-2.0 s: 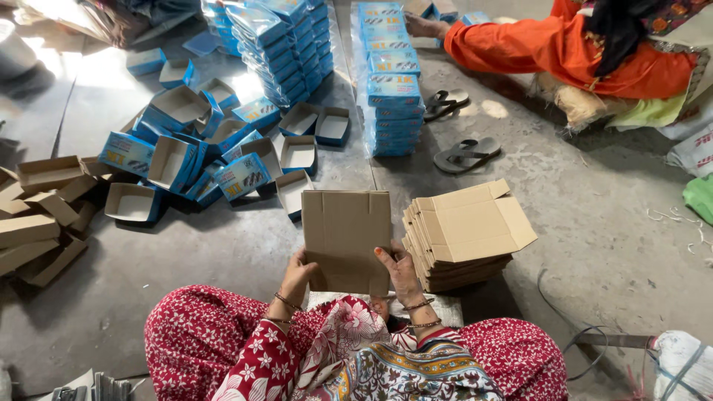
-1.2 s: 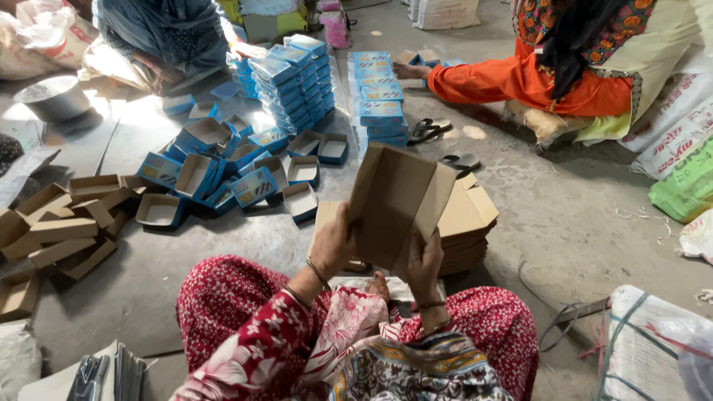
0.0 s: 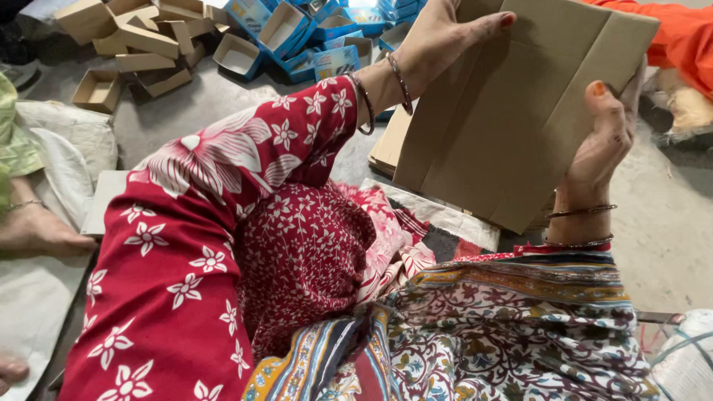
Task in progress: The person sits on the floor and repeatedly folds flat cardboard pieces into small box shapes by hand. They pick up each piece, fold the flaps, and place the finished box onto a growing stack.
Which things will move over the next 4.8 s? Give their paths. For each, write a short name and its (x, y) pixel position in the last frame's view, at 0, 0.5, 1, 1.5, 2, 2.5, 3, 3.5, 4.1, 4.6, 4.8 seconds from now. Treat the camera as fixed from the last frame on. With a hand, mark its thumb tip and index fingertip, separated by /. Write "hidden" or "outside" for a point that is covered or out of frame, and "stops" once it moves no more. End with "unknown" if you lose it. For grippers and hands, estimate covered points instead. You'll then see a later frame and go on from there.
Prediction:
bunch of flat brown cardboard blanks: (521, 106) (455, 130) (438, 161) (442, 184) (470, 177) (475, 117) (474, 172) (463, 172) (465, 177) (468, 171) (493, 173)
left hand: (509, 20)/(503, 1) (445, 65)/(447, 58) (426, 117)/(427, 109) (427, 147)/(426, 149) (412, 167)/(446, 160) (429, 147)/(432, 150) (441, 157)/(437, 166) (445, 145)/(443, 130) (439, 143)/(444, 135) (442, 134)/(445, 130) (431, 139)/(433, 135)
right hand: (596, 93)/(613, 48) (513, 123)/(523, 90) (486, 166)/(498, 138) (477, 191)/(484, 186) (503, 184)/(502, 176) (476, 191)/(473, 185) (534, 175)/(526, 158) (503, 182)/(509, 177) (496, 187)/(506, 165) (499, 180)/(508, 165) (544, 178)/(552, 166)

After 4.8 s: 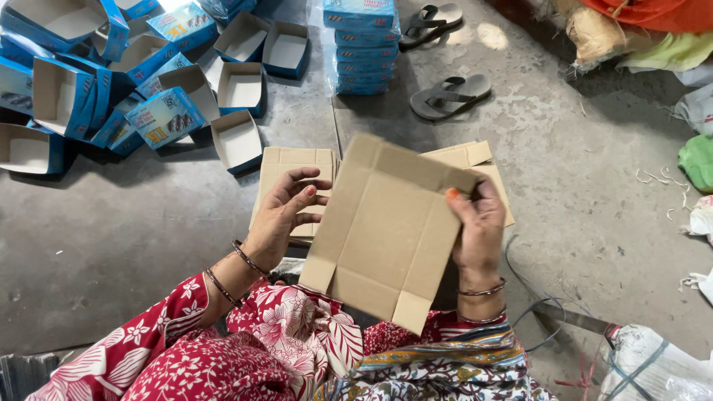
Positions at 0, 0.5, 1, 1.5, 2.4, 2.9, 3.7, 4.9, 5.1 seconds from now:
bunch of flat brown cardboard blanks: (388, 232) (446, 188) stops
bunch of flat brown cardboard blanks: (292, 178) (292, 178) (292, 178) (292, 178) (292, 178) (304, 192) (341, 146) (383, 229) (392, 217)
left hand: (311, 189)/(316, 175) (327, 204)/(334, 195) (309, 202)/(313, 192) (288, 211)/(268, 186) (317, 234)/(319, 195) (297, 242)/(326, 204) (303, 192)/(324, 164) (378, 255)/(369, 192) (352, 235)/(345, 180)
right hand: (451, 194)/(457, 177) (492, 204)/(508, 170) (472, 201)/(478, 174) (455, 202)/(452, 187) (449, 199)/(442, 184) (446, 199)/(439, 185) (416, 198)/(403, 170) (416, 196)/(432, 177) (426, 203)/(446, 183)

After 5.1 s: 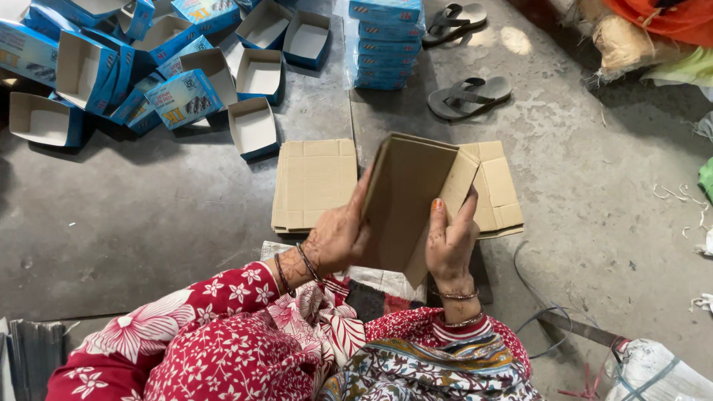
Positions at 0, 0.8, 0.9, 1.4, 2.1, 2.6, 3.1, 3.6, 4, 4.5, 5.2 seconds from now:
bunch of flat brown cardboard blanks: (416, 204) (426, 234) (616, 312) (405, 226) (375, 270) (365, 264) (382, 260) (382, 147) (372, 186) (364, 255) (390, 235)
left hand: (360, 229)/(357, 173) (315, 174)/(354, 157) (311, 170)/(350, 156) (311, 171)/(353, 161) (356, 207)/(361, 182) (346, 191)/(350, 173) (351, 219)/(351, 217) (354, 201)/(354, 188) (320, 178)/(321, 165) (341, 188)/(346, 180) (331, 193)/(332, 153)
right hand: (438, 202)/(459, 183) (480, 228)/(485, 193) (513, 242)/(519, 203) (447, 212)/(444, 185) (431, 205)/(424, 189) (414, 221)/(416, 220) (429, 202)/(428, 195) (426, 203)/(433, 187) (463, 189)/(452, 179) (421, 217)/(425, 217) (456, 200)/(459, 186)

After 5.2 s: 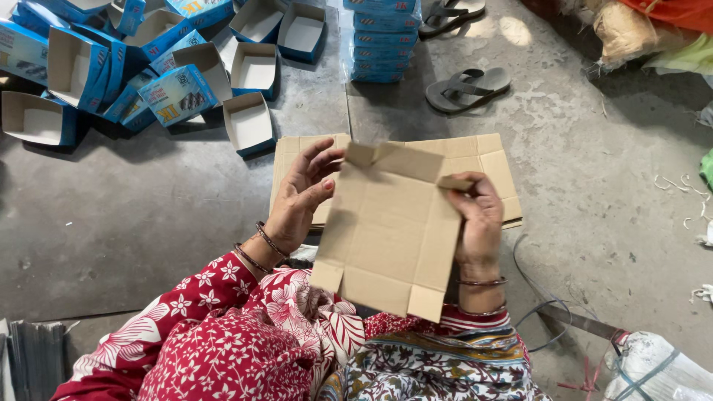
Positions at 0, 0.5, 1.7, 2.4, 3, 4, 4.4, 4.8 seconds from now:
bunch of flat brown cardboard blanks: (388, 231) (456, 171) stops
bunch of flat brown cardboard blanks: (292, 165) (292, 165) (292, 165) (311, 175) (294, 188) (361, 207) (355, 249) (384, 242)
left hand: (328, 189)/(328, 148) (331, 189)/(335, 168) (287, 205)/(280, 178) (298, 206)/(279, 189) (285, 206)/(290, 192) (323, 161)/(326, 149) (342, 176)/(349, 170) (351, 205)/(344, 209)
right hand: (454, 194)/(457, 180) (505, 197)/(519, 177) (341, 253)/(338, 214) (343, 238)/(353, 200) (338, 210)/(339, 195) (413, 204)/(415, 171) (420, 216)/(420, 206) (442, 196)/(449, 177)

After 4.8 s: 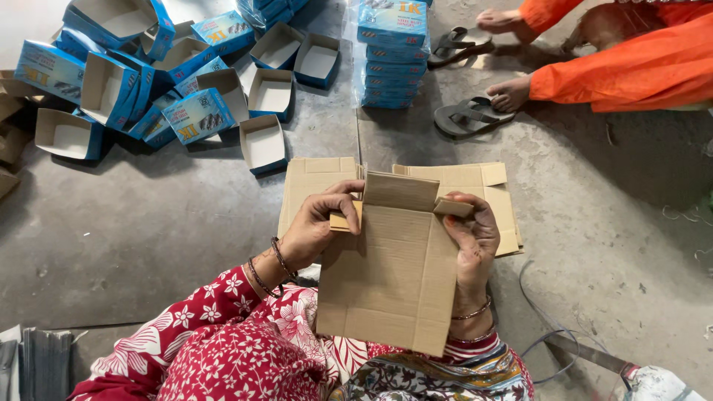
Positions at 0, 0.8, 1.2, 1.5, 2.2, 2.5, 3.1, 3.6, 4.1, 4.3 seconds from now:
bunch of flat brown cardboard blanks: (389, 265) (422, 216) (395, 155) (353, 169) (373, 263) (379, 268) (463, 210) (452, 208) stops
left hand: (358, 226)/(351, 229) (343, 221)/(356, 186) (347, 205)/(357, 194) (287, 171)/(294, 159) (347, 206)/(343, 184) (332, 233)/(340, 236) (341, 210)/(349, 182) (334, 209)/(342, 195) (379, 261)/(384, 228) (380, 269)/(387, 233)
right hand: (447, 220)/(455, 202) (486, 207)/(484, 187) (417, 220)/(429, 205) (406, 222)/(405, 202) (433, 231)/(434, 235) (434, 222)/(436, 226) (529, 218)/(538, 197) (502, 234)/(515, 225) stops

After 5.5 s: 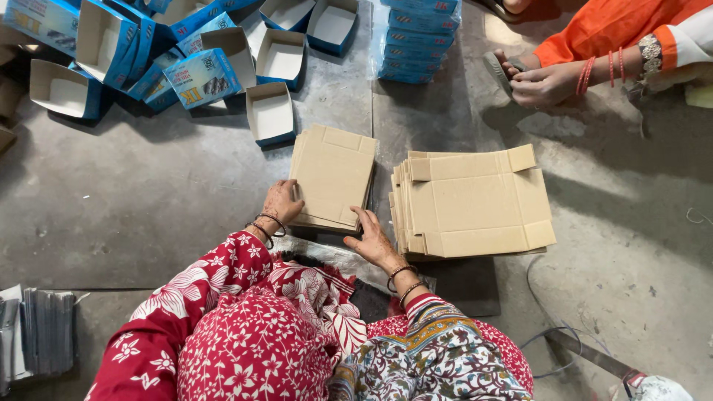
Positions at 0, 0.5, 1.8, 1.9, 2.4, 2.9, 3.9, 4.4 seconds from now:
left hand: (305, 199)/(297, 175) (302, 193)/(304, 176) (364, 225)/(384, 178) (378, 234)/(403, 180) (350, 189)/(355, 127) (360, 198)/(371, 159) (364, 191)/(369, 170) (344, 169)/(355, 136)
right hand: (348, 243)/(355, 209) (351, 233)/(365, 198) (458, 199)/(480, 178) (465, 195)/(496, 175) (438, 215)/(452, 176) (454, 218)/(456, 178) (452, 205)/(457, 201) (489, 187)/(488, 170)

